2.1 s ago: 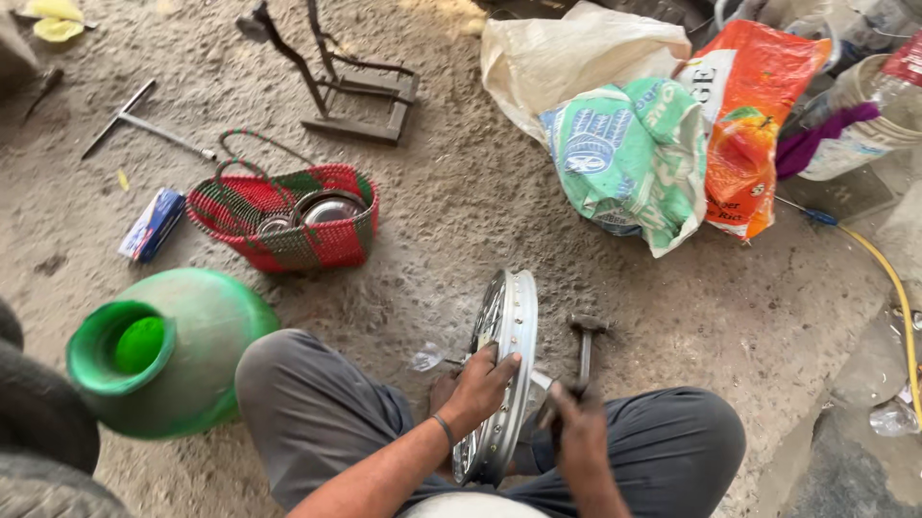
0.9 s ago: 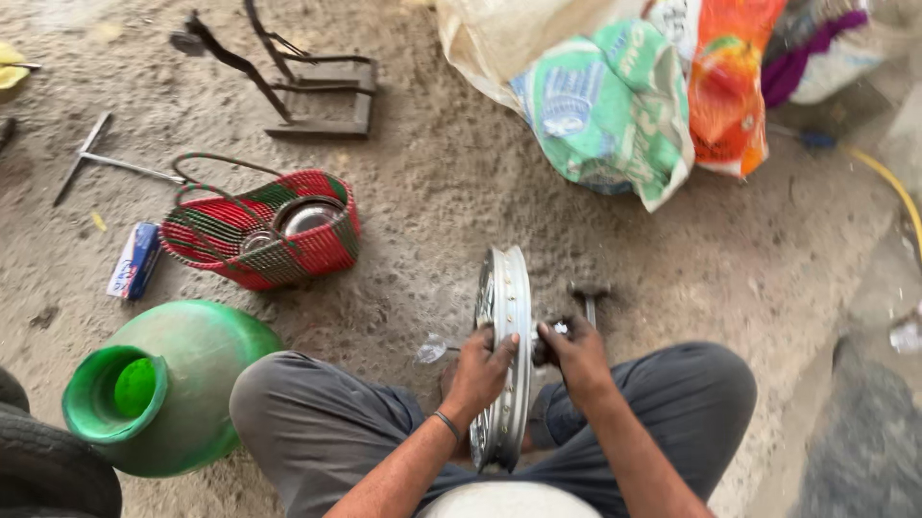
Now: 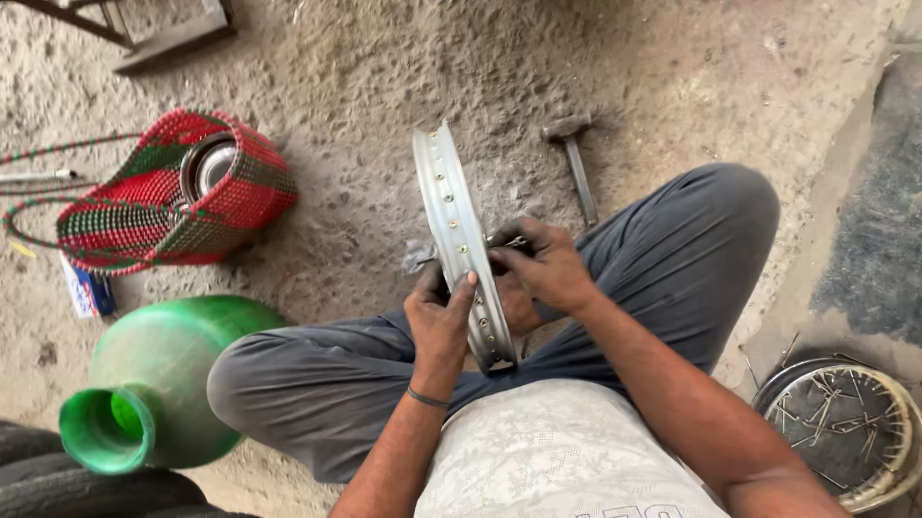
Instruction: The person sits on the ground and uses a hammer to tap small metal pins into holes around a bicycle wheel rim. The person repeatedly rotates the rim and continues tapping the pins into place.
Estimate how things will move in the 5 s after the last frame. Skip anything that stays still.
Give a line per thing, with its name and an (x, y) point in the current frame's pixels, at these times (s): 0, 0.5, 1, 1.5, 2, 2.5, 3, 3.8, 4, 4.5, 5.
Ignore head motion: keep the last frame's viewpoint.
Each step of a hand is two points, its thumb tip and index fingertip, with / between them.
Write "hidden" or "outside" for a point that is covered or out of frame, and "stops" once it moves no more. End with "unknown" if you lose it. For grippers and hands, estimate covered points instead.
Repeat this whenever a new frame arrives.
small metal spoke wrench: (507, 242) (497, 237) (513, 264) (502, 260) (504, 233) (509, 263) (513, 258) (520, 250) (518, 249) (512, 247) (506, 245)
left hand: (473, 276)/(466, 263) (474, 279)/(470, 271) (486, 288)/(482, 281) (480, 292)/(463, 275) (488, 302)/(482, 283) (490, 300)/(488, 281) (494, 300)/(495, 285) (492, 296)/(491, 273) (494, 298)/(494, 273) (492, 293)/(492, 274) (488, 293)/(486, 263)
right hand: (501, 250)/(500, 243) (495, 236)/(502, 223) (525, 261)/(542, 257) (515, 256)/(521, 251) (509, 221)/(508, 214) (513, 268)/(507, 255) (504, 320)/(491, 302) (518, 269)/(523, 256) (511, 309)/(500, 295) (509, 299)/(484, 275) (507, 259)/(500, 244)

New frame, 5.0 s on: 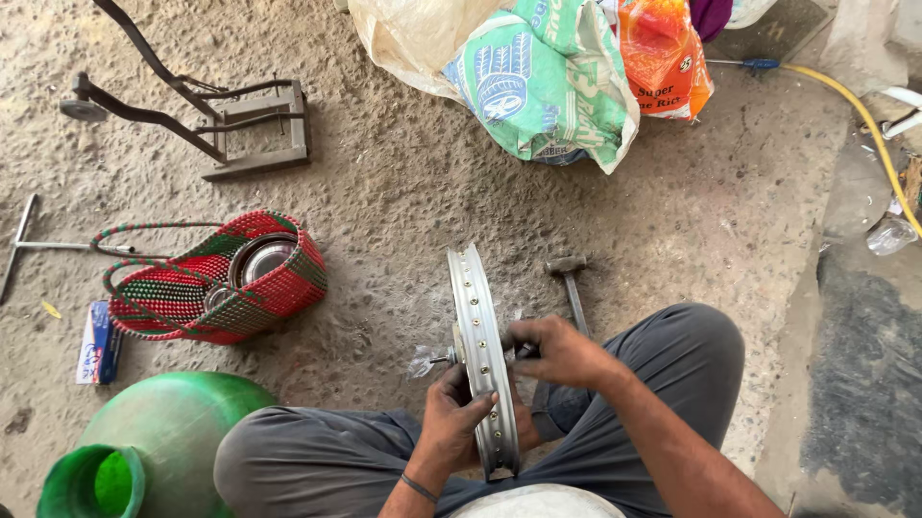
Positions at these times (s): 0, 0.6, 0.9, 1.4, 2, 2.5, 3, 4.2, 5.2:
small metal spoke wrench: (514, 353) (517, 391) (518, 382) (520, 368) (521, 352) (519, 372) (524, 372) (516, 349) (520, 356)
left hand: (494, 398)/(493, 369) (499, 400)/(500, 377) (494, 397)/(496, 377) (495, 389)/(500, 375) (501, 388)/(502, 371) (497, 387)/(497, 368) (481, 361)/(499, 383) (477, 363)/(490, 360) (490, 353)/(485, 360)
right hand: (515, 366)/(509, 352) (527, 396)/(530, 388) (513, 401)/(523, 402) (513, 382)/(520, 380) (518, 366)/(524, 350) (515, 382)/(532, 378) (528, 378)/(537, 371) (529, 351)/(530, 359) (507, 359)/(509, 355)

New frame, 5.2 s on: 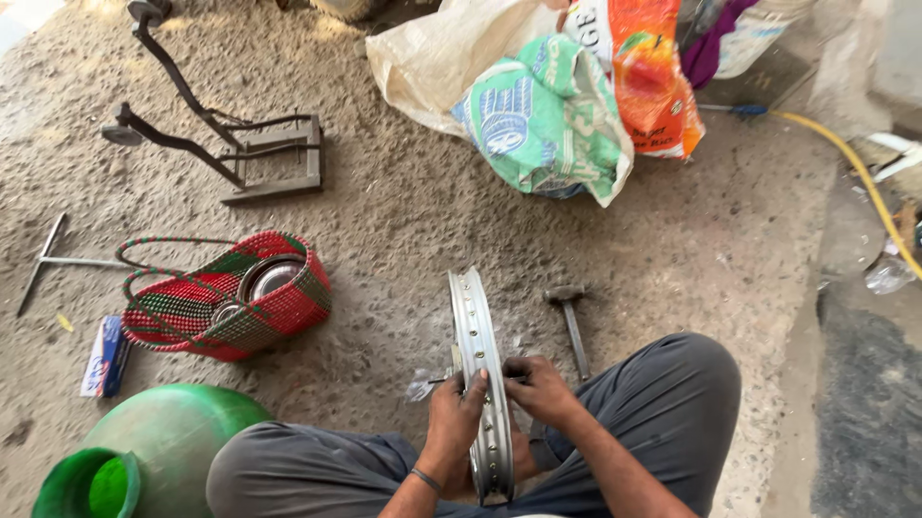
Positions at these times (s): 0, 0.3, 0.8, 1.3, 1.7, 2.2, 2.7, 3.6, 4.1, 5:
right hand: (501, 381)/(504, 377) (495, 332)/(492, 334) (508, 346)/(504, 346) (517, 378)/(520, 380) (519, 384)/(515, 382) (494, 340)/(489, 335) (518, 408)/(527, 412) (505, 355)/(505, 346) (513, 390)/(517, 388) (516, 342)/(520, 359)

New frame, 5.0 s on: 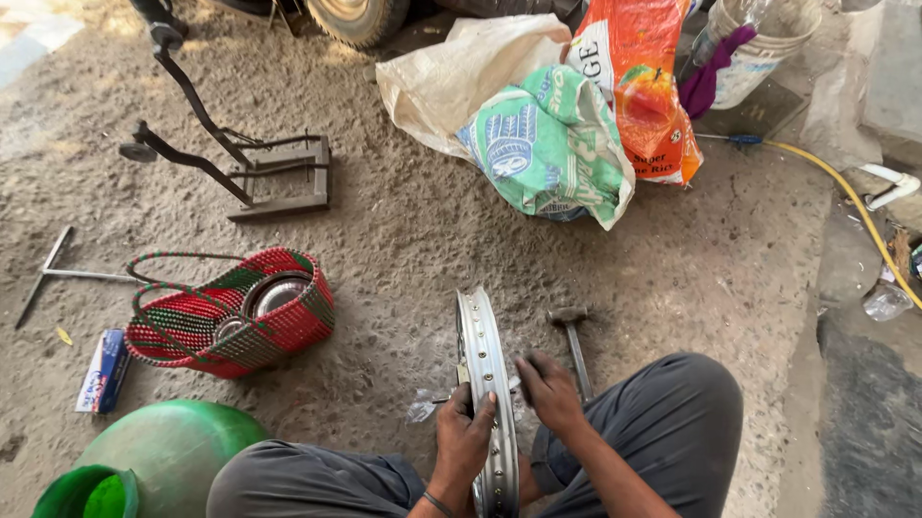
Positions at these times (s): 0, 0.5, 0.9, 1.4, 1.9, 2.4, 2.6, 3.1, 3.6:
right hand: (520, 363)/(524, 381) (528, 392)/(525, 407) (523, 370)/(520, 384) (519, 415)/(521, 437) (503, 340)/(496, 338) (527, 419)/(521, 429) (521, 357)/(521, 360) (496, 346)/(489, 339) (534, 425)/(532, 449)

